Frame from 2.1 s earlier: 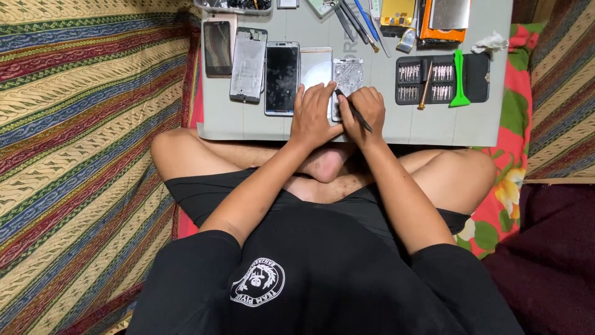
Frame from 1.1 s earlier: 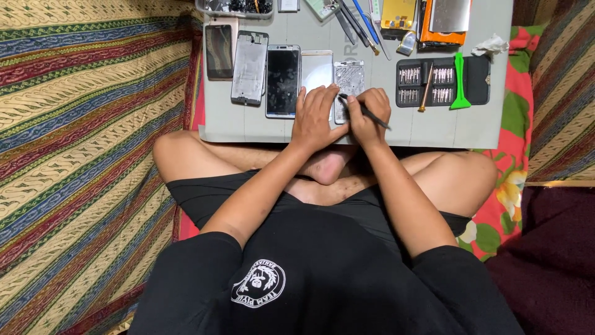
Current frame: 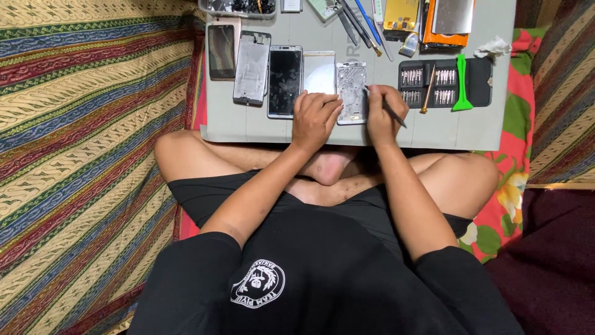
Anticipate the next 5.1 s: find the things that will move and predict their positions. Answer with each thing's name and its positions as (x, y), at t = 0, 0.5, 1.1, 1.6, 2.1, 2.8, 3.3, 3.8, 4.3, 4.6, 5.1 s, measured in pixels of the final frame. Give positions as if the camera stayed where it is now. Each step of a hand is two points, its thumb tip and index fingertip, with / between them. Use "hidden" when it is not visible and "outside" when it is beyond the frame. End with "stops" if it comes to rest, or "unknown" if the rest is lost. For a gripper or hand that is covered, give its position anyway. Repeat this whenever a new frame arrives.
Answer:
silver phone frame: (351, 93) (355, 93) (364, 85) stops
thin black brush: (387, 108) (373, 108) (371, 117) (365, 118) stops
left hand: (342, 106)/(341, 102) (344, 117)/(345, 103) (347, 121)/(351, 98) (348, 124)/(354, 97) stops
right hand: (376, 87)/(370, 92) (359, 96)/(358, 88) (362, 108)/(363, 105) (356, 108)/(356, 104) (356, 108)/(356, 106) stops

